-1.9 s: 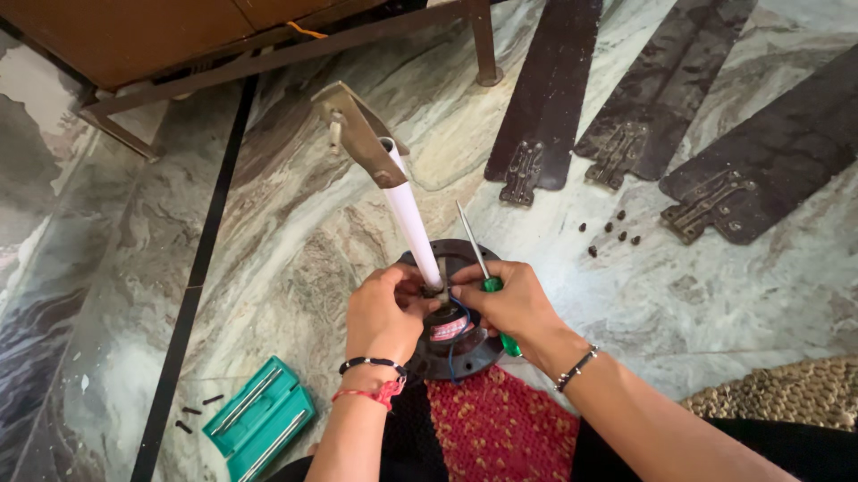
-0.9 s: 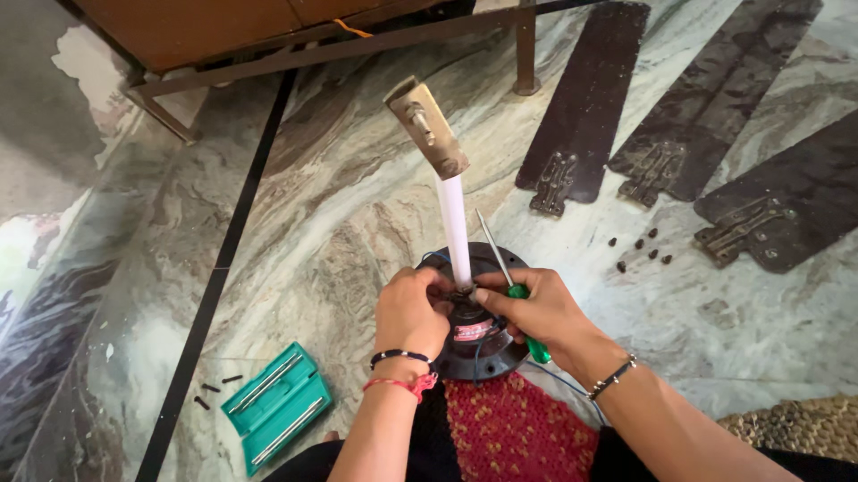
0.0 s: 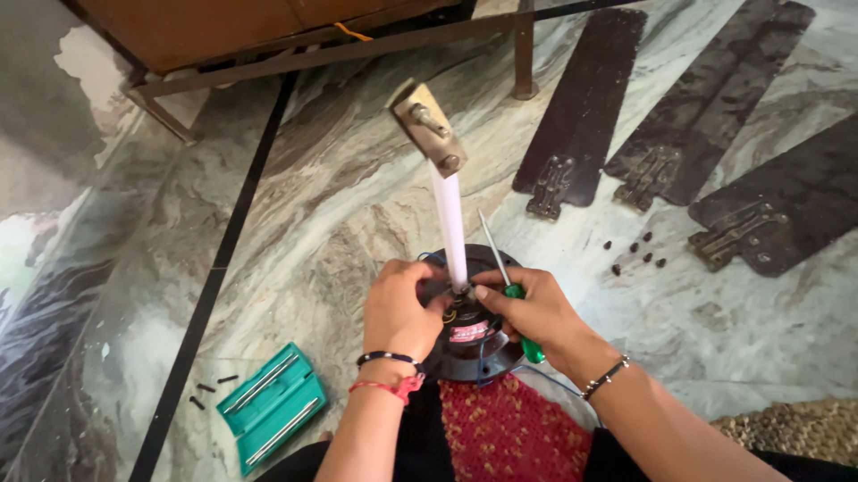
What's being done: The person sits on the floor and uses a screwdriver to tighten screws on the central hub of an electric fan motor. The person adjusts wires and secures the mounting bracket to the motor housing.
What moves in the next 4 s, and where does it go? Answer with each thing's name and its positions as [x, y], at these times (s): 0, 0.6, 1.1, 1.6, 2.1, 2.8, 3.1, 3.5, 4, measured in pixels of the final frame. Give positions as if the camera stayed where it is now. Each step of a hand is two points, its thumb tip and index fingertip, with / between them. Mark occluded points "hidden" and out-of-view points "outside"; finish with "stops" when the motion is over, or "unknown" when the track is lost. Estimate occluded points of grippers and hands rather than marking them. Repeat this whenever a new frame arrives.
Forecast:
white fan downrod with metal mounting bracket: [445, 187] [433, 194] [415, 194] [409, 198] [409, 196] [414, 197] [411, 196] [418, 195] [420, 193]
left hand: [450, 301]/[443, 279] [455, 283]/[449, 268] stops

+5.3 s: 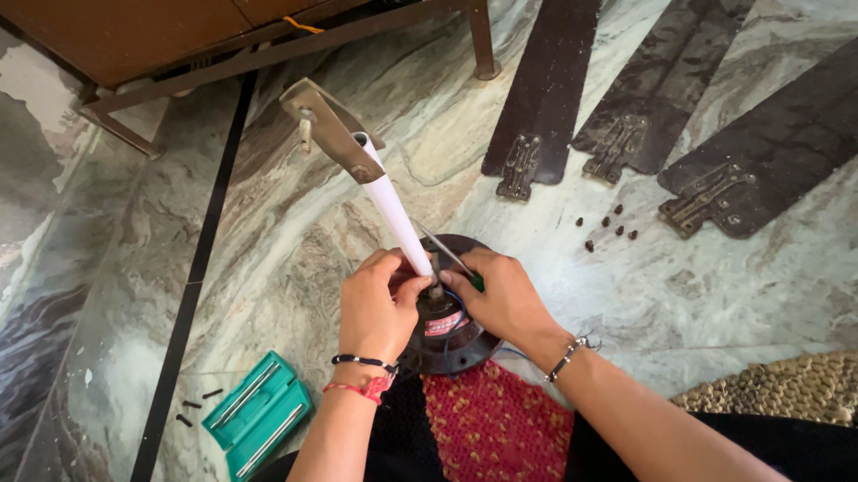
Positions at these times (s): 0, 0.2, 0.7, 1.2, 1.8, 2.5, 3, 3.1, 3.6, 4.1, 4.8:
green-handled screwdriver: [471, 274] [474, 275] [470, 273] [470, 276] [472, 276] [530, 287] [521, 289] [520, 290] [521, 291] [509, 289] [524, 273]
right hand: [448, 280]/[452, 272] [453, 286]/[453, 272] [448, 280]/[452, 275] [450, 286]/[452, 275] [454, 289]/[451, 274] [522, 303]/[511, 282] [512, 301]/[501, 286] [511, 300]/[507, 290] [506, 300]/[504, 294] [489, 297]/[499, 292] [517, 282]/[519, 264]

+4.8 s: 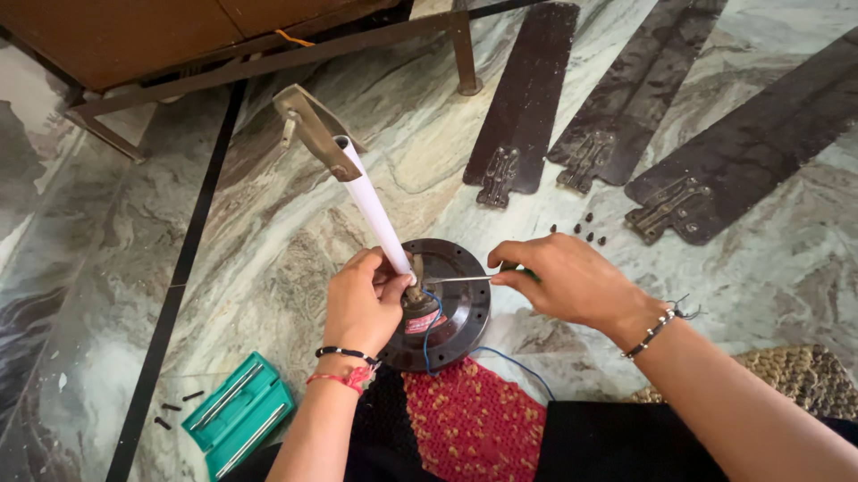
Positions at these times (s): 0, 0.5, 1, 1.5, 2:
right hand: [496, 284]/[498, 267] [497, 281]/[500, 259] [501, 285]/[510, 263] [516, 288]/[511, 266] [503, 293]/[510, 275]

